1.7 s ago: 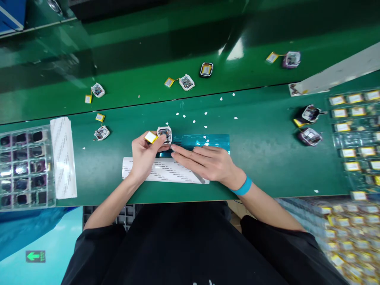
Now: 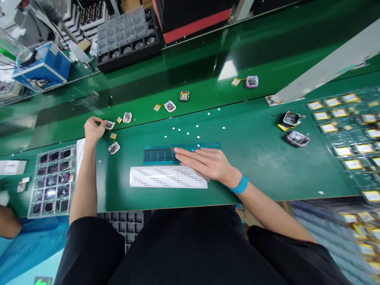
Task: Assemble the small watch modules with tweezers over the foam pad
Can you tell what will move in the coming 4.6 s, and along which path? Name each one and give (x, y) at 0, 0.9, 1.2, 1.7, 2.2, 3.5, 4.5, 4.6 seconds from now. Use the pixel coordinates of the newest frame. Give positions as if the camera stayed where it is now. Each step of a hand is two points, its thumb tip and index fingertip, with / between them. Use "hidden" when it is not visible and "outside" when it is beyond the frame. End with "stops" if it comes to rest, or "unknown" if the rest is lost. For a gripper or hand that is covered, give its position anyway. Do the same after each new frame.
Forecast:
white watch module with yellow battery: hidden (164, 148) (162, 147) (160, 151) (160, 152) (161, 154) (163, 159) (164, 159)
metal tweezers: (189, 163) (196, 157) (191, 161) (186, 164) (188, 163) (184, 165) (187, 150) (186, 150)
right hand: (185, 161)/(174, 157) (186, 154)/(183, 150) (183, 156)/(178, 155) (185, 156)/(176, 157) (180, 157)/(178, 157) (188, 156)/(177, 156) (175, 161)/(181, 161) (176, 161)/(181, 161)

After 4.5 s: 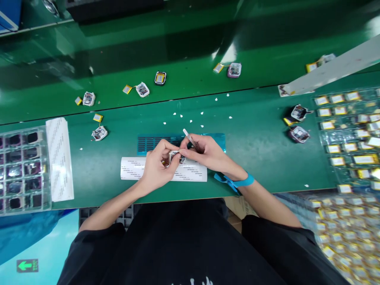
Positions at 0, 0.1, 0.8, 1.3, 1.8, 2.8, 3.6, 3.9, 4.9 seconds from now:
white watch module with yellow battery: (176, 158) (177, 158) (193, 172) (196, 167) (195, 167) (186, 160) (186, 161) (185, 161) (175, 150)
metal tweezers: (192, 142) (191, 141) (243, 143) (232, 164) (237, 166) (218, 157) (219, 158) (231, 168) (200, 143)
left hand: (178, 155)/(176, 154) (178, 155)/(176, 154) (195, 173)/(199, 173) (197, 168)/(201, 166) (198, 168)/(202, 167) (188, 168)/(194, 152) (186, 162)/(193, 153) (182, 160)/(190, 151) (174, 147)/(178, 150)
right hand: (178, 154)/(183, 153) (179, 154)/(183, 153) (248, 134)/(235, 159) (223, 162)/(220, 170) (233, 162)/(225, 166) (211, 154)/(200, 157) (206, 155)/(197, 157) (214, 163)/(204, 159) (189, 144)/(181, 144)

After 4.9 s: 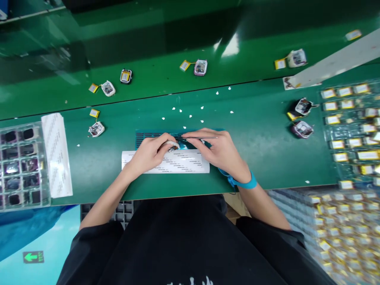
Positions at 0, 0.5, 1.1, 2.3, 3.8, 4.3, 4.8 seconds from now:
white watch module with yellow battery: (173, 146) (172, 145) (171, 145) (147, 128) (152, 135) stops
metal tweezers: (199, 139) (199, 139) (203, 134) (177, 157) (188, 143) (187, 140) (188, 147)
left hand: (172, 143)/(177, 146) (171, 143)/(176, 145) (171, 142)/(176, 145) (153, 131)/(149, 132) (155, 138)/(142, 143) stops
right hand: (188, 140)/(179, 140) (188, 141)/(180, 140) (195, 133)/(183, 130) (170, 152)/(164, 150) (178, 145)/(168, 141) (178, 143)/(170, 142) (177, 148)/(168, 145)

